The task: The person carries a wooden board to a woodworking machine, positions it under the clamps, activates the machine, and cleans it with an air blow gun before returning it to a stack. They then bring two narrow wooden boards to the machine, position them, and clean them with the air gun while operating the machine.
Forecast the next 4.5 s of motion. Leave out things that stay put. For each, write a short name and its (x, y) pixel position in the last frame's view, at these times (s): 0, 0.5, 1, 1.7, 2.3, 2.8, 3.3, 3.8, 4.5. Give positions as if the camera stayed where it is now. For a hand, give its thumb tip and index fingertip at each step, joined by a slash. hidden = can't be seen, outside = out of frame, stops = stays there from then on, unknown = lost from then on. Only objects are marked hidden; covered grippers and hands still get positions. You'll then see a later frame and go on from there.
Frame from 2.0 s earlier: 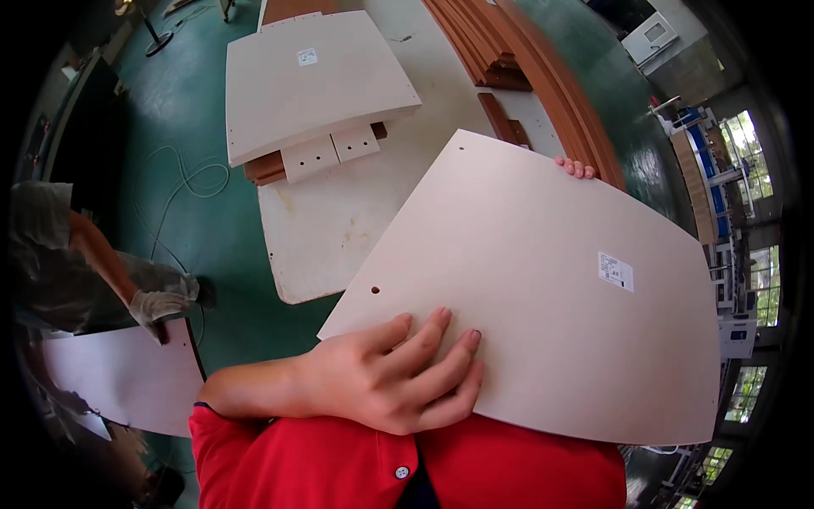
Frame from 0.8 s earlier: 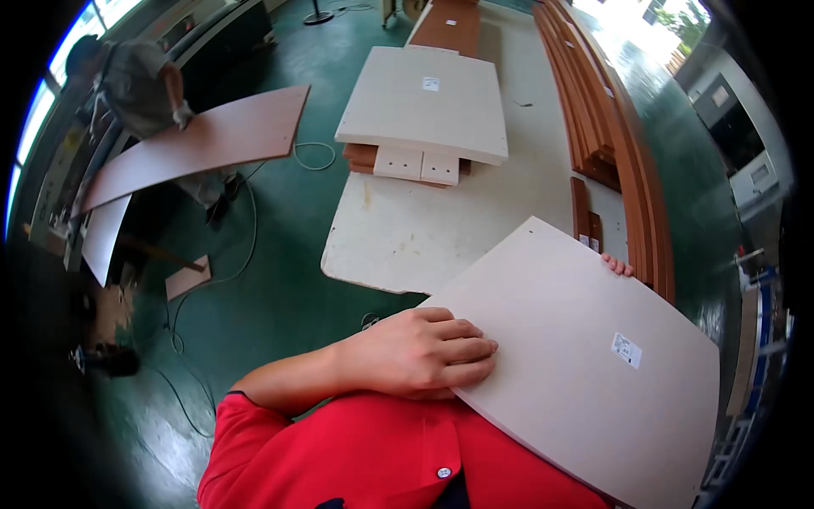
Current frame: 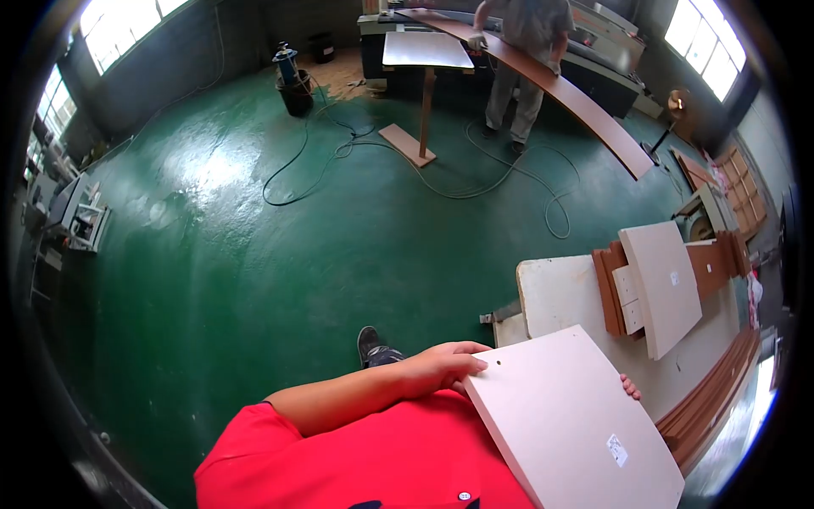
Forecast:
pale wooden board with white label: (579, 426) (487, 323) (349, 192) (332, 56) (401, 59) (449, 93) (447, 68) (424, 51) (415, 49)
left hand: (484, 365)/(494, 360) (349, 270)/(379, 279) (271, 203)/(290, 204) (272, 66)/(282, 63) (356, 41)/(368, 44) (409, 56)/(420, 61) (417, 54)/(421, 59) (395, 47)/(392, 50) (388, 46)/(380, 46)
right hand: (657, 383)/(658, 357) (597, 280)/(580, 256) (500, 176)/(487, 174) (404, 71)/(404, 75) (416, 98)/(417, 98) (450, 153)/(450, 151) (456, 91)/(464, 102) (441, 67)/(446, 75) (429, 64)/(427, 69)

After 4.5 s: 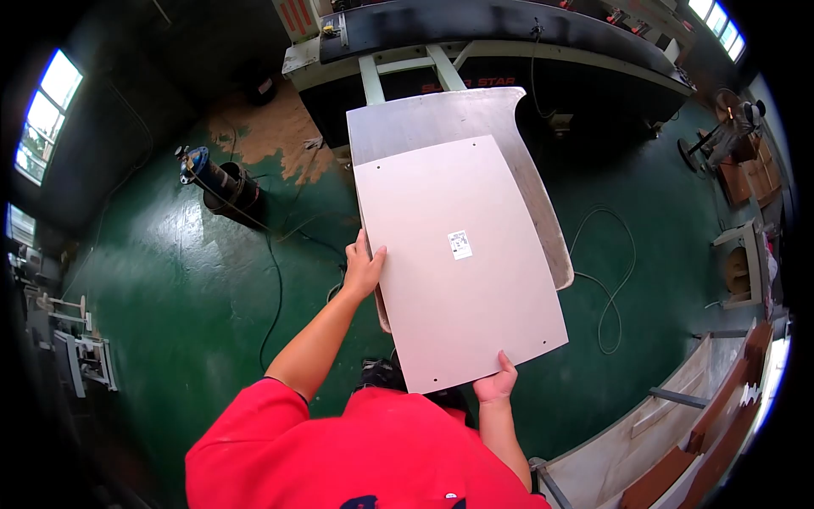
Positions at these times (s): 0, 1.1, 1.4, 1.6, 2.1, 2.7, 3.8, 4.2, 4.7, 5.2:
pale wooden board with white label: (454, 255) (430, 209) (403, 183) (389, 145) (381, 38) (392, 15) (389, 15) (391, 15) (396, 17) (403, 21)
left hand: (383, 251)/(359, 234) (376, 235)/(364, 224) (352, 198)/(349, 192) (342, 153)/(339, 149) (346, 48)/(345, 51) (369, 23)/(367, 27) (368, 27)/(363, 24) (370, 28)/(365, 20) (380, 16)/(376, 13) outside
right hand: (501, 353)/(492, 338) (480, 330)/(496, 310) (435, 311)/(468, 288) (429, 257)/(453, 238) (405, 75)/(427, 74) (410, 30)/(424, 30) (405, 36)/(412, 39) (407, 36)/(414, 39) (409, 40)/(423, 41) (409, 38)/(425, 35)

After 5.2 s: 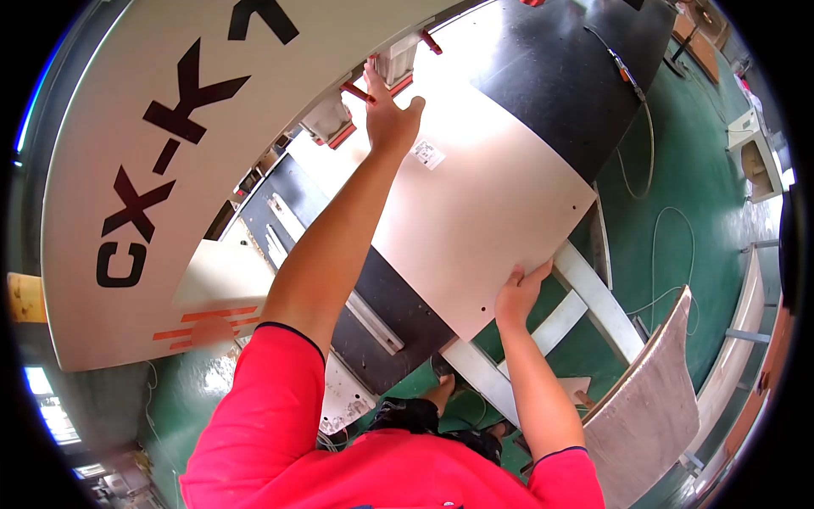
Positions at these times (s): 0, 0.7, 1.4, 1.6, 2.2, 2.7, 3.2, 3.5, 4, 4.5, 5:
left hand: (420, 100)/(363, 67) (420, 104)/(362, 74) (339, 118)/(314, 106) (334, 127)/(305, 112) (395, 227)/(351, 191) (395, 229)/(352, 189) (393, 231)/(346, 181) (394, 231)/(348, 178) (396, 234)/(350, 177) (377, 348)/(369, 319) (369, 449)/(372, 451)
right hand: (521, 270)/(554, 251) (521, 270)/(550, 253) (520, 269)/(552, 255) (520, 268)/(551, 254) (518, 266)/(551, 258) (521, 268)/(558, 250) (452, 145)/(459, 116) (428, 128)/(436, 101) (486, 197)/(501, 165) (435, 17)/outside outside

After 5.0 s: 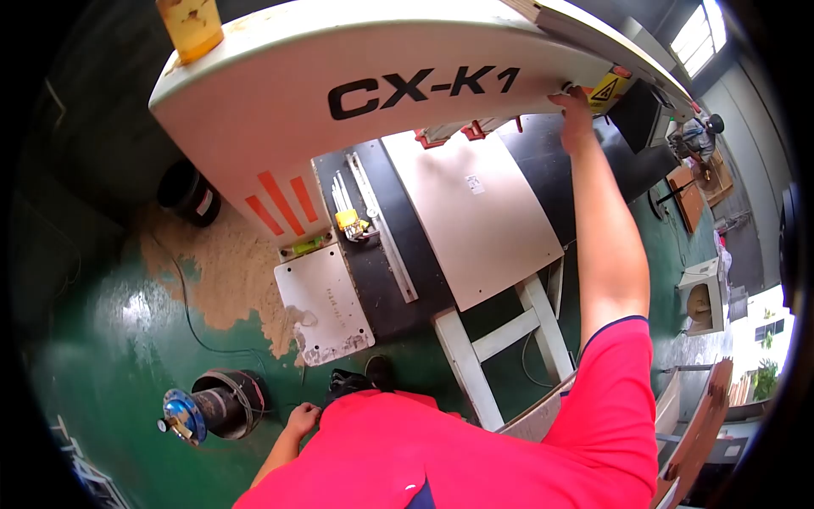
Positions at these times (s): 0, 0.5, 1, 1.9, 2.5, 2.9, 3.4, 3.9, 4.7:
left hand: (319, 408)/(318, 412) (324, 405)/(324, 408) (374, 396)/(369, 396) (426, 481)/(420, 480) outside outside (590, 484)/(583, 483) (617, 442)/(611, 443) (638, 346)/(631, 346)
right hand: (552, 94)/(561, 77) (529, 292)/(534, 264) (501, 496)/(508, 485) outside outside outside (598, 492)/(596, 492) (677, 360)/(674, 358) (622, 214)/(619, 214)

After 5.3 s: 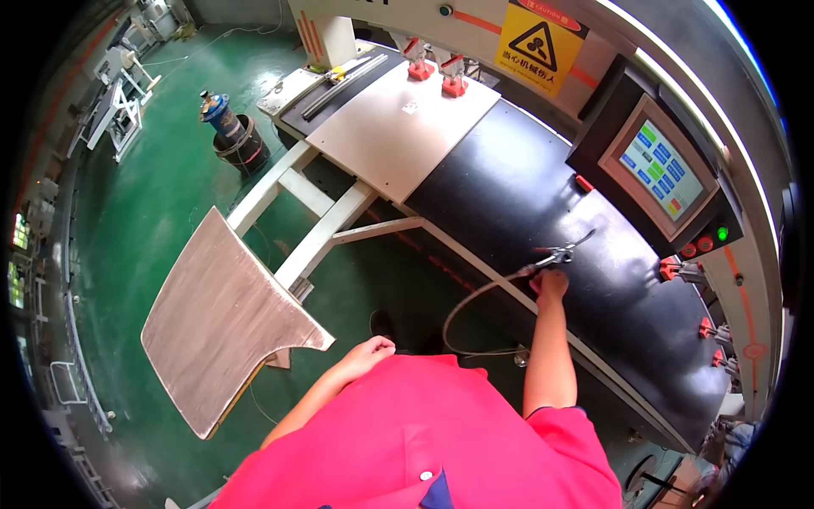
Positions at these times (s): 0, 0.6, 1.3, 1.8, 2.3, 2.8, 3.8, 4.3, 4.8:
pale wooden board with white label: (402, 125) (402, 125) (402, 125) (402, 125) (396, 127) (407, 146) (403, 152) stops
air blow gun with red trigger: (555, 257) (521, 224) (433, 220) (442, 207) (423, 216) (487, 202) (481, 249) (480, 254) (480, 256)
left hand: (391, 351)/(392, 348) (381, 298)/(384, 298) (389, 205)/(382, 178) (388, 206)/(381, 179) (373, 177)/(375, 186) (413, 222)/(415, 229) (407, 245)/(431, 224) (406, 244)/(422, 232) (407, 246)/(420, 238)
right hand: (540, 273)/(546, 272) (503, 240)/(506, 217) (431, 228)/(440, 248) (437, 207)/(435, 228) (418, 223)/(419, 243) (484, 199)/(478, 216) (481, 248)/(474, 265) (479, 254)/(471, 271) (478, 253)/(470, 270)

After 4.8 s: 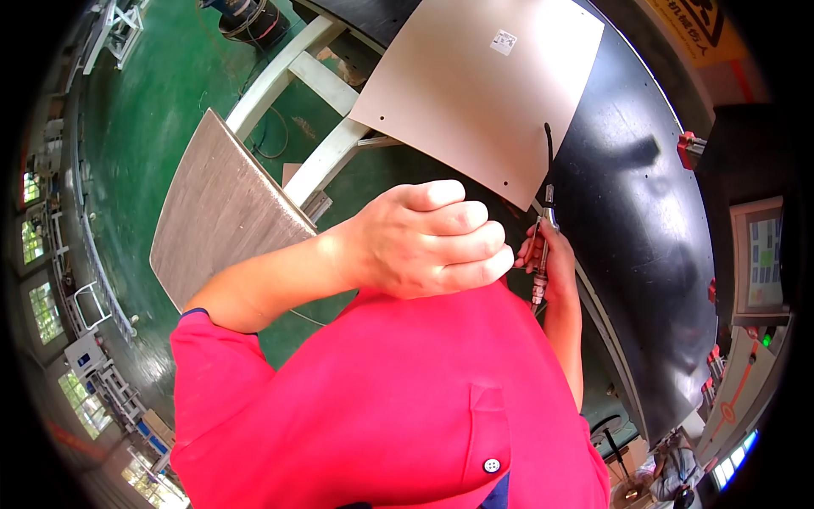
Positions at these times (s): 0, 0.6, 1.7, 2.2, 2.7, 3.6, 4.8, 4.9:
pale wooden board with white label: (485, 79) (493, 77) (555, 80) (542, 114) (519, 103) (436, 61) (425, 37) (429, 26)
air blow gun with red trigger: (547, 219) (546, 224) (566, 294) (620, 231) (624, 192) (576, 122) (552, 65) (549, 64)
left hand: (473, 260)/(496, 256) (416, 136)/(401, 82) (464, 143)/(504, 104) (532, 228)/(535, 189) (394, 79)/(380, 63) (387, 175)/(366, 161) (381, 124)/(370, 115) (385, 111)/(377, 103)
right hand: (547, 218)/(530, 234) (541, 222)/(530, 236) (561, 294)/(547, 304) (611, 231)/(598, 242) (616, 188)/(605, 201) (576, 115)/(564, 119) (550, 57)/(543, 62) (546, 56)/(538, 63)

